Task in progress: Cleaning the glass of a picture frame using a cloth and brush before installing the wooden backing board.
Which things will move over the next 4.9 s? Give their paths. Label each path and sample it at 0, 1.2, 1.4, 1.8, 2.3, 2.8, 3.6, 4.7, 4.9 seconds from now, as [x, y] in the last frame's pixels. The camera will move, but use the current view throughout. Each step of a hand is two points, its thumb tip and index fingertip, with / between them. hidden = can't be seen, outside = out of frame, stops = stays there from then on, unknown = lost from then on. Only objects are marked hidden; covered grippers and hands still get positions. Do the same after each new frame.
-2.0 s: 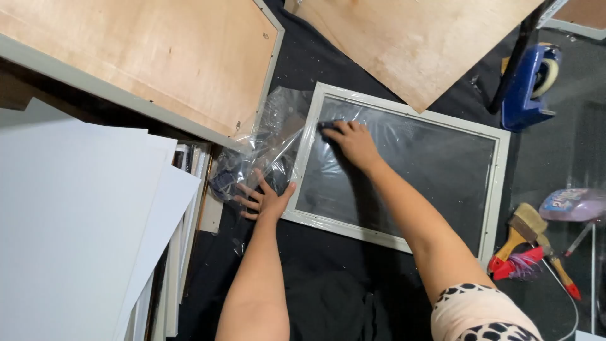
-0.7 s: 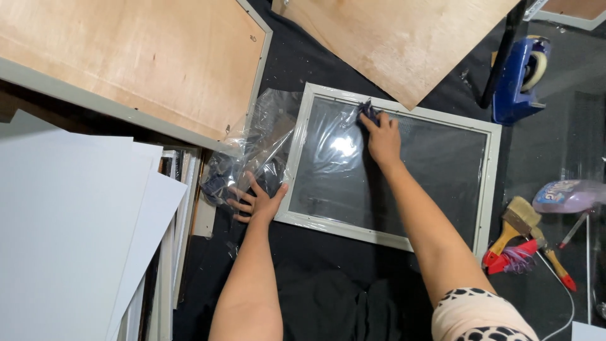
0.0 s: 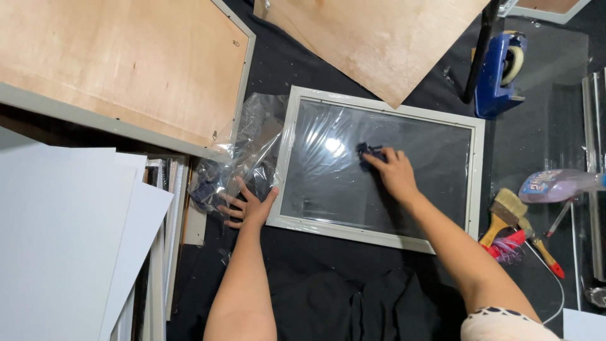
dark blue cloth with white stripes: [369, 155] [393, 153] [406, 119] [400, 163] [404, 187] [423, 130] [433, 165] [439, 212] [448, 165]
right hand: [378, 162]/[364, 158] [405, 162]/[391, 158] [417, 126]/[403, 120] [412, 178]/[396, 171] [415, 194]/[403, 190] [430, 143]/[420, 133] [442, 175]/[428, 166] [443, 224]/[440, 208] [449, 175]/[450, 162]

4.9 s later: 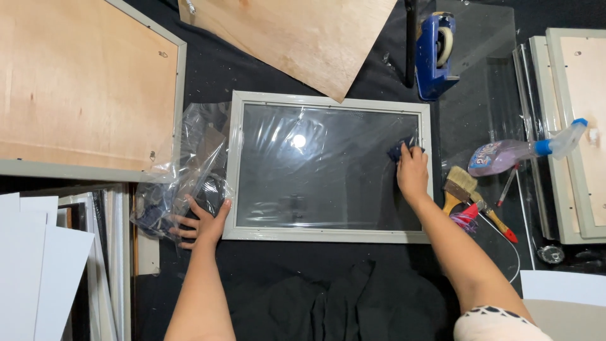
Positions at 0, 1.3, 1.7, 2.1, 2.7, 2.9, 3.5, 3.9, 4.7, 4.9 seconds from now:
dark blue cloth with white stripes: [401, 151] [413, 164] [414, 193] [414, 211] [411, 229] [411, 207] [401, 149] [406, 120] [394, 218] [388, 186]
right hand: [402, 160]/[402, 147] [410, 172]/[423, 163] [411, 201]/[424, 192] [413, 217]/[422, 206] [414, 232]/[418, 235] [414, 216]/[418, 203] [400, 150]/[404, 140] [406, 130]/[408, 110] [407, 234]/[385, 223] [398, 194]/[379, 182]

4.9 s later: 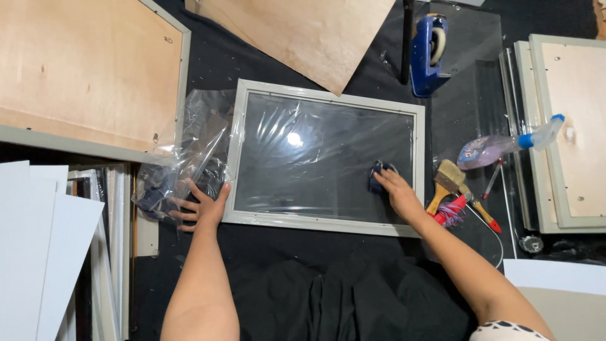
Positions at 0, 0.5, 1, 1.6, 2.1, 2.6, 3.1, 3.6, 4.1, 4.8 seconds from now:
dark blue cloth with white stripes: [381, 176] [372, 112] [342, 191] [342, 117] [318, 159] [299, 163] [302, 121] [262, 191] [293, 99] [248, 159]
right hand: [389, 184]/[372, 173] [377, 117]/[372, 105] [349, 202]/[335, 196] [349, 124]/[339, 113] [323, 176]/[311, 163] [311, 169]/[297, 164] [305, 136]/[295, 122] [275, 195]/[260, 192] [298, 109]/[291, 96] [258, 165]/[250, 164]

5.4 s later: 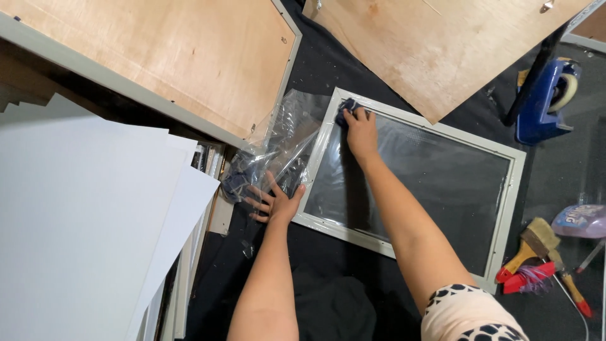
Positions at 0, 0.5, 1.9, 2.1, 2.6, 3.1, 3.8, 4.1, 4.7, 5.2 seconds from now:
dark blue cloth with white stripes: [347, 111] [326, 175] [341, 125] [331, 154] [313, 206] [337, 142] [350, 106] [367, 117] [414, 138] [453, 154]
right hand: [336, 129]/[328, 123] [324, 191]/[317, 180] [342, 140]/[333, 130] [332, 169]/[322, 158] [321, 211]/[311, 211] [340, 146]/[331, 146] [351, 115]/[349, 104] [366, 128]/[368, 116] [417, 150]/[416, 137] [456, 166]/[456, 154]

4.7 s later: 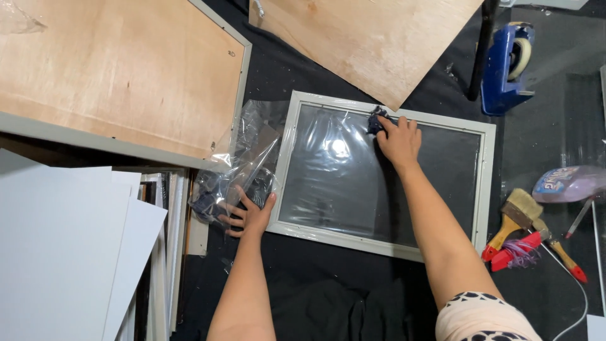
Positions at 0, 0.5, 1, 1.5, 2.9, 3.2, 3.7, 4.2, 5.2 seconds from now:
dark blue cloth with white stripes: [378, 121] [421, 129] [460, 138] [468, 135] [467, 155] [469, 139] [461, 151] [470, 196] [460, 260]
right hand: [382, 132]/[380, 120] [426, 140]/[424, 128] [463, 146]/[462, 135] [470, 145]/[475, 136] [464, 159]/[473, 151] [466, 144]/[475, 134] [462, 151]/[478, 151] [469, 199]/[484, 191] [463, 255]/[475, 258]

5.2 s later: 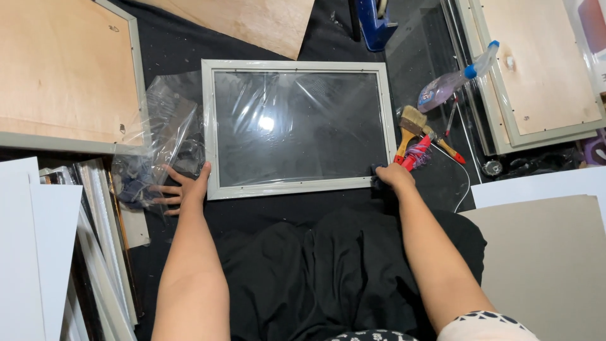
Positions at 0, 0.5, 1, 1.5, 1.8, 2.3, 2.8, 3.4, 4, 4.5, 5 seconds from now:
dark blue cloth with white stripes: [378, 176] [363, 159] [366, 165] [363, 165] [336, 165] [305, 168] [282, 169] [241, 170] [209, 170] [259, 172] [244, 162]
right hand: [378, 170]/[388, 172] [368, 167]/[367, 160] [377, 174]/[371, 168] [368, 175]/[370, 169] [344, 178]/[343, 172] [310, 181]/[311, 174] [290, 181]/[291, 175] [248, 184]/[250, 178] [213, 186]/[214, 178] [306, 169]/[305, 167] [247, 178]/[232, 169]

